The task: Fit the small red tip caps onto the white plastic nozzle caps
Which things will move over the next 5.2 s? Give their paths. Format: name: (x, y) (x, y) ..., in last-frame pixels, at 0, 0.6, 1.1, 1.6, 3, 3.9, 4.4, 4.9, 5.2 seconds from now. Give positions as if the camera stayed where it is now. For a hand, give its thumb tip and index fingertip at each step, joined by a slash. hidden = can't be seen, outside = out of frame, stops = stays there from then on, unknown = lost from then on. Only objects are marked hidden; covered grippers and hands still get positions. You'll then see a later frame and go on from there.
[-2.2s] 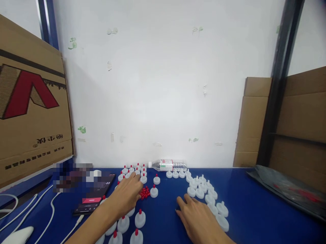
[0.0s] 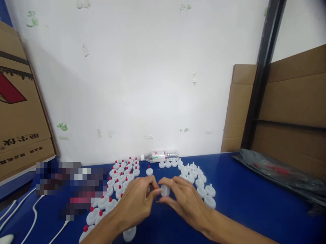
white plastic nozzle cap: (165, 191) hidden hidden (157, 192) (150, 184) stops
white plastic nozzle cap: hidden hidden hidden hidden hidden (168, 185) (163, 195) (164, 193) (160, 193)
small red tip cap: (158, 189) (157, 190) (156, 191) (155, 184) (151, 177) stops
small red tip cap: hidden hidden hidden hidden hidden hidden (152, 181) (157, 189) (156, 189)
left hand: (159, 188)/(156, 195) (164, 188)/(157, 196) (156, 182)/(152, 191) (134, 179)/(134, 185) (134, 191)/(136, 193) (138, 180)/(139, 186) (152, 183)/(156, 183) (157, 191)/(159, 194) (155, 190)/(157, 195)
right hand: (160, 199)/(159, 185) (163, 199)/(156, 193) (157, 203)/(160, 199) (160, 197)/(155, 195) (174, 183)/(173, 181) (169, 192)/(159, 196) (159, 205)/(156, 207) (159, 201)/(156, 203) (160, 199)/(161, 201)

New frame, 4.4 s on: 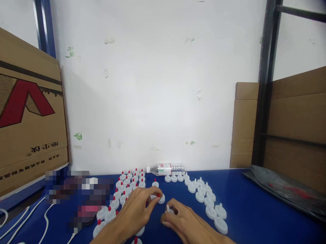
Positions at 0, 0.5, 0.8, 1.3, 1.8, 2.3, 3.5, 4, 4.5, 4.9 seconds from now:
white plastic nozzle cap: (170, 212) (170, 210) (167, 209) (168, 212) (169, 214) (169, 212) (164, 201) stops
small red tip cap: (158, 195) (163, 205) (163, 205) (163, 206) (162, 207) (169, 203) (164, 194) stops
left hand: (159, 197)/(163, 198) (165, 207)/(167, 210) (162, 206)/(164, 212) (160, 210)/(161, 224) (152, 191)/(154, 198) (148, 195)/(146, 204) (146, 202)/(148, 206) (143, 197)/(144, 207) (137, 206)/(138, 211) (140, 204)/(140, 209)
right hand: (167, 223)/(163, 225) (166, 219)/(163, 221) (167, 215)/(168, 219) (171, 218)/(171, 229) (165, 223)/(161, 216) (170, 217)/(162, 214) (181, 194)/(184, 188) (179, 200)/(176, 191) (182, 201)/(177, 197) (183, 199)/(177, 200)

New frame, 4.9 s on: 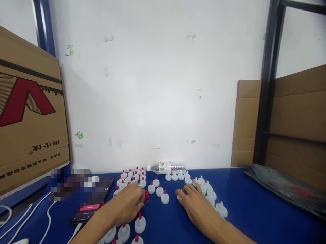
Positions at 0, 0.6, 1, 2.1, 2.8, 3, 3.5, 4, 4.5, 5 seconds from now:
white plastic nozzle cap: (180, 197) (175, 193) (171, 202) (170, 199) (157, 205) stops
white plastic nozzle cap: hidden hidden hidden hidden (188, 181) (188, 181) (187, 181) (177, 194) (168, 200) (168, 204)
small red tip cap: hidden hidden hidden (166, 192) (157, 199) stops
left hand: (141, 202)/(141, 207) (154, 192)/(155, 195) (165, 202)/(169, 204) (150, 186)/(152, 192) (148, 200)/(151, 201) (147, 199)/(149, 204) (148, 187)/(149, 190) (150, 188)/(153, 190) (163, 196)/(167, 199) (155, 202)/(160, 207)
right hand: (184, 197)/(178, 198) (192, 204)/(171, 201) (173, 209)/(169, 206) (173, 203)/(166, 203) (167, 220)/(164, 222) (173, 203)/(169, 204) (182, 190)/(182, 181) (177, 202)/(171, 190) (173, 216)/(165, 215) (183, 221)/(169, 220)

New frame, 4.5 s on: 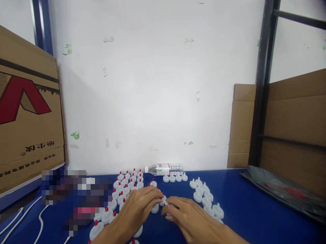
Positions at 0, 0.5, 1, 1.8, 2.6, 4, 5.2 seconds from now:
white plastic nozzle cap: (166, 202) (165, 206) (167, 208) (161, 209) stops
white plastic nozzle cap: hidden hidden hidden hidden (177, 195) (170, 203) (168, 205)
left hand: (160, 198)/(165, 201) (152, 204)/(158, 209) (154, 196)/(155, 201) (139, 203)/(142, 205) (151, 193)/(158, 193) (160, 204)/(168, 210) (158, 202)/(159, 211)
right hand: (170, 218)/(162, 217) (180, 224)/(166, 223) (169, 217)/(161, 214) (169, 210)/(171, 212) (174, 199)/(174, 193) (173, 212)/(163, 200) (168, 213)/(160, 202)

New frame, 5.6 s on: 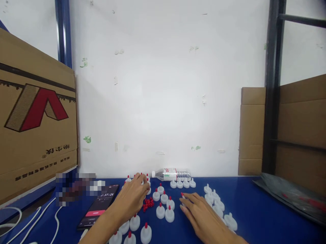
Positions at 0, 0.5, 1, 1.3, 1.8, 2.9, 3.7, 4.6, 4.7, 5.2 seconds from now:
white plastic nozzle cap: (184, 202) (181, 209) stops
white plastic nozzle cap: (208, 190) (208, 190) (207, 188) (208, 189) (200, 186) (182, 209) (182, 213) (182, 215) (180, 213) (182, 206)
left hand: (145, 189)/(149, 193) (145, 203)/(148, 208) (144, 207)/(148, 211) (145, 206)/(150, 207) (148, 197)/(155, 202) (166, 197)/(171, 196) (175, 207)/(176, 198) (171, 213)/(174, 228) (172, 213)/(173, 230) (170, 205)/(172, 211)
right hand: (183, 207)/(178, 202) (187, 201)/(179, 195) (208, 183)/(211, 188) (208, 186)/(211, 191) (208, 187)/(200, 187) (183, 218)/(175, 205) (183, 221)/(175, 207) (187, 225)/(184, 223) (188, 225)/(185, 226) (186, 217)/(175, 215)

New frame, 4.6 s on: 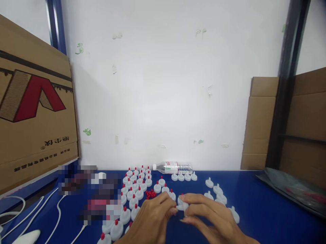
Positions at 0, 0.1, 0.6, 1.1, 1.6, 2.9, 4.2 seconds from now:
white plastic nozzle cap: (183, 207) (182, 206) (182, 199) (193, 192) (191, 195) (190, 198) (190, 198)
white plastic nozzle cap: (209, 183) (209, 183) (209, 183) (209, 183) (209, 183) (199, 173) (182, 203)
left hand: (172, 205)/(174, 219) (173, 206)/(174, 222) (171, 197)/(173, 203) (153, 198)/(156, 203) (156, 208)/(156, 211) (156, 191)/(160, 196) (172, 202)/(171, 210)
right hand: (189, 217)/(186, 216) (190, 217)/(186, 219) (188, 209)/(176, 207) (189, 190)/(189, 192) (193, 198)/(185, 195) (198, 177)/(195, 171) (190, 209)/(185, 220)

